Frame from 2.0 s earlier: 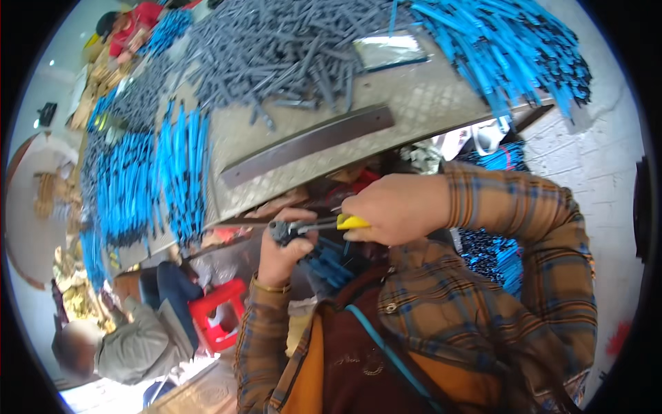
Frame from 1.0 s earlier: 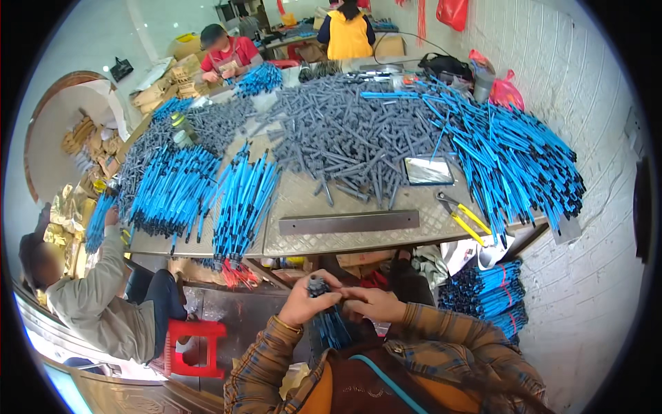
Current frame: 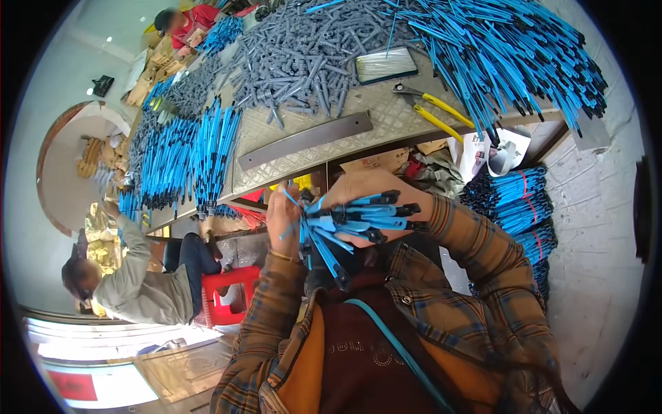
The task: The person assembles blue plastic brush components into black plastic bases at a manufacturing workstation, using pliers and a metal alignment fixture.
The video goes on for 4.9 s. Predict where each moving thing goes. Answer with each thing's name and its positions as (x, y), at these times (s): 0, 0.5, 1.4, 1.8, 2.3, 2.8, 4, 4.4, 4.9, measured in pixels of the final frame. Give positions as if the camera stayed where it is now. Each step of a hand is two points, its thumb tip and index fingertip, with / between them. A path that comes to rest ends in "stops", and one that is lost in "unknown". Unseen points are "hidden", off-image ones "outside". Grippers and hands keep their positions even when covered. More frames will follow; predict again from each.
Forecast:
wired bundle of blue ribs with black tips: (343, 223) (353, 265) (301, 250) (309, 261) (324, 271) (311, 276) (312, 285) (301, 278) (310, 271)
left hand: (281, 190)/(293, 187) (342, 251)/(347, 259) (286, 235)/(290, 239) (308, 239)/(311, 242) (310, 253)/(312, 253) (305, 271)/(310, 267) (275, 247)/(282, 242) (298, 264)/(302, 257) (304, 270)/(308, 262)
right hand: (352, 235)/(330, 208) (373, 278)/(367, 266) (332, 257)/(327, 221) (319, 250)/(318, 232) (333, 259)/(333, 258) (320, 263)/(322, 262) (320, 293)/(321, 287) (310, 281)/(305, 267) (319, 267)/(311, 260)

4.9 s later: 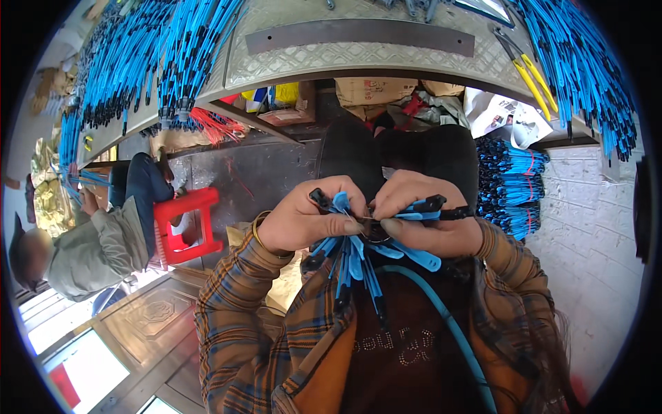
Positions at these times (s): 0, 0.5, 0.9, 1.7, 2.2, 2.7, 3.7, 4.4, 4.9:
wired bundle of blue ribs with black tips: (372, 233) (364, 241) (367, 227) (359, 226) (351, 235) (355, 233) (370, 221) (363, 221) (360, 230)
gray notched plastic tube: hidden hidden hidden hidden hidden hidden outside (361, 205) (356, 219)
left hand: (359, 229)/(359, 215) (355, 248)/(363, 230) (340, 240)/(343, 223) (342, 201)/(342, 220) (353, 199)/(350, 217) (357, 203)/(355, 216) outside (354, 205)/(365, 194) (344, 220)/(360, 212)
right hand: (393, 229)/(384, 217) (386, 240)/(376, 226) (385, 234)/(380, 213) (392, 125)/(328, 131) (366, 250)/(342, 194) (360, 254)/(352, 240) (373, 227)/(362, 214) (365, 230)/(358, 214) (368, 233)/(364, 224)

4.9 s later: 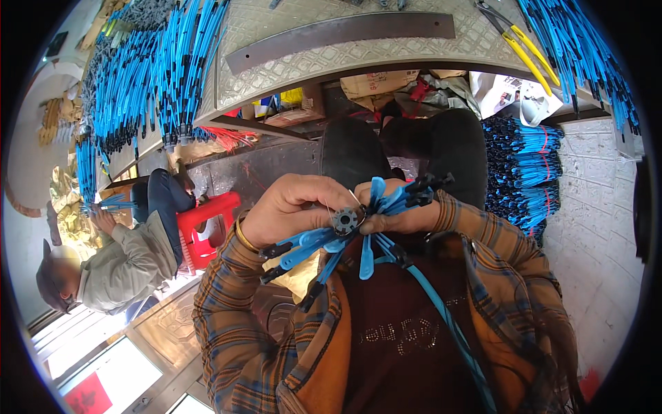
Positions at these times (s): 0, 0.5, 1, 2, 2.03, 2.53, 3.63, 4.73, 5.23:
wired bundle of blue ribs with black tips: (354, 230) (360, 228) (363, 238) (368, 269) (368, 269) (374, 271) (319, 174) (333, 177) (334, 168)
gray notched plastic tube: (345, 220) (352, 217) (348, 229) (368, 263) (370, 262) (374, 268) (311, 167) (329, 175) (323, 170)
left hand: (335, 223)/(349, 214) (337, 245)/(348, 210) (351, 244)/(353, 215) (349, 274)/(377, 226) (350, 274)/(379, 227) (361, 255)/(381, 216) (326, 172)/(320, 150) (347, 173)/(334, 160) (344, 167)/(331, 156)
right hand: (363, 232)/(363, 221) (363, 233)/(364, 217) (364, 237)/(361, 222) (379, 264)/(350, 244) (380, 265)/(351, 245) (380, 262)/(356, 246) (345, 234)/(333, 159) (356, 164)/(349, 158) (356, 173)/(352, 163)

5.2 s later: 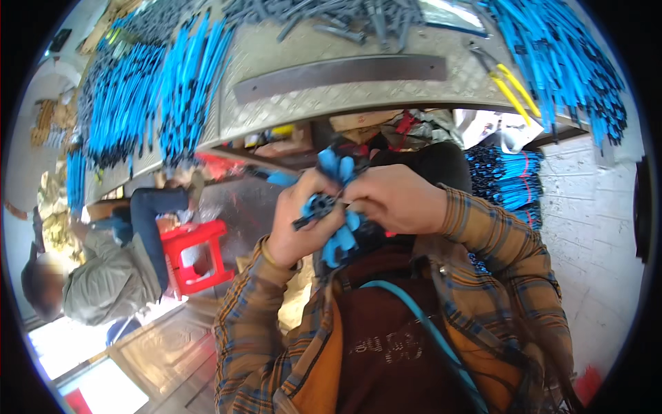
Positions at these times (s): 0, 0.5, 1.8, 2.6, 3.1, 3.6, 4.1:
yellow-handled pliers: (504, 81) (504, 81) (400, 194) (406, 216) (404, 226) stops
wired bundle of blue ribs with black tips: (331, 205) (325, 192) (339, 206) (342, 204) (338, 201) (347, 196) (347, 199)
gray notched plastic tube: (321, 206) (321, 196) (333, 207) (335, 203) (333, 202) (342, 196) (340, 200)
left hand: (340, 203)/(328, 194) (341, 199)/(331, 186) (369, 229)/(365, 188) (363, 234)/(364, 201) (360, 234)/(363, 202) (365, 232)/(369, 200) (364, 233)/(372, 194)
right hand: (352, 209)/(348, 200) (345, 193)/(346, 188) (442, 205)/(423, 183) (435, 254)/(402, 240) (434, 250)/(400, 233) (422, 246)/(400, 243) (417, 236)/(405, 237)

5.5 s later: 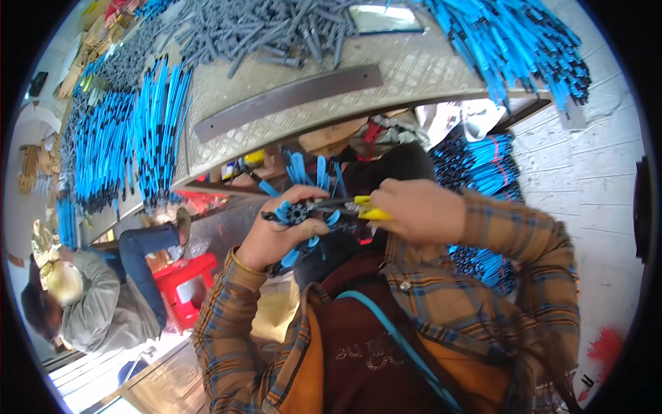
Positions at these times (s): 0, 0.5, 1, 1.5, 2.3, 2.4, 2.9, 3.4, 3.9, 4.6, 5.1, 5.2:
yellow-handled pliers: (357, 208) (439, 75) (456, 80) stops
wired bundle of blue ribs with black tips: (303, 207) (303, 199) (229, 144) (156, 139) (159, 127) stops
gray notched plastic tube: (297, 213) (303, 198) (242, 139) hidden hidden hidden hidden hidden hidden hidden hidden hidden
small bunch of blue ribs: hidden hidden hidden hidden outside outside outside (339, 38) (352, 88) (296, 115) (319, 94) (300, 88)
left hand: (325, 231)/(325, 200) (325, 216)/(323, 185) (93, 132)/(101, 93) (136, 139)/(136, 128) (153, 145)/(132, 137) (147, 141)/(128, 132) (196, 81)/(192, 62) outside (195, 62)/(223, 60) (178, 129)/(209, 119) (213, 97)/(239, 73) (209, 102)/(232, 75)
right hand: (377, 228)/(378, 209) (460, 93)/(455, 72) (267, 201)/(258, 191) (176, 144)/(180, 140) (454, 10)/(455, 10) (459, 16)/(460, 16) (438, 8)/(448, 6) (422, 73)/(424, 59) (419, 132)/(399, 104) (388, 136)/(378, 123) (417, 143)/(392, 131) (416, 126)/(392, 107)

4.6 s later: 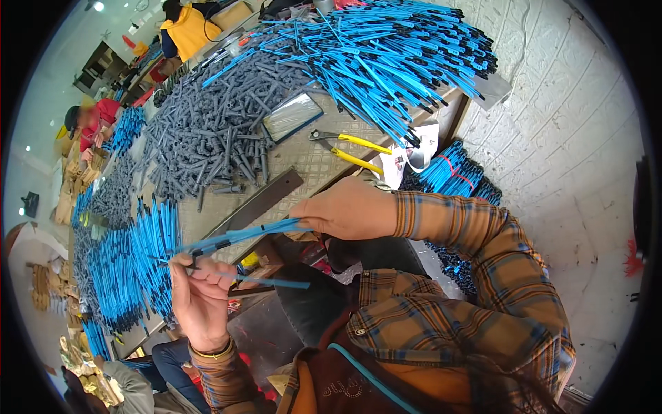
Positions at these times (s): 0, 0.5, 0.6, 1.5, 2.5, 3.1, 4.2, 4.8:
small bunch of blue ribs: (238, 238) (250, 217) (235, 218) (233, 266) (330, 170) (266, 231) (255, 237) (236, 247)
small bunch of blue ribs: hidden hidden hidden (317, 60) (399, 44) (296, 220) (299, 174) (275, 215)
left hand: (172, 266)/(188, 256) (186, 240)/(197, 217) (185, 245)/(193, 221) (222, 262)/(228, 235) (340, 147)/(336, 138) (246, 204)/(243, 201) (223, 217)/(226, 202) (210, 228)/(206, 229)
right hand: (309, 225)/(300, 217) (336, 217)/(314, 218) (328, 206)/(306, 200) (325, 63)/(331, 60) (424, 66)/(415, 58) (354, 242)/(335, 221) (367, 199)/(375, 191) (359, 240)/(343, 225)

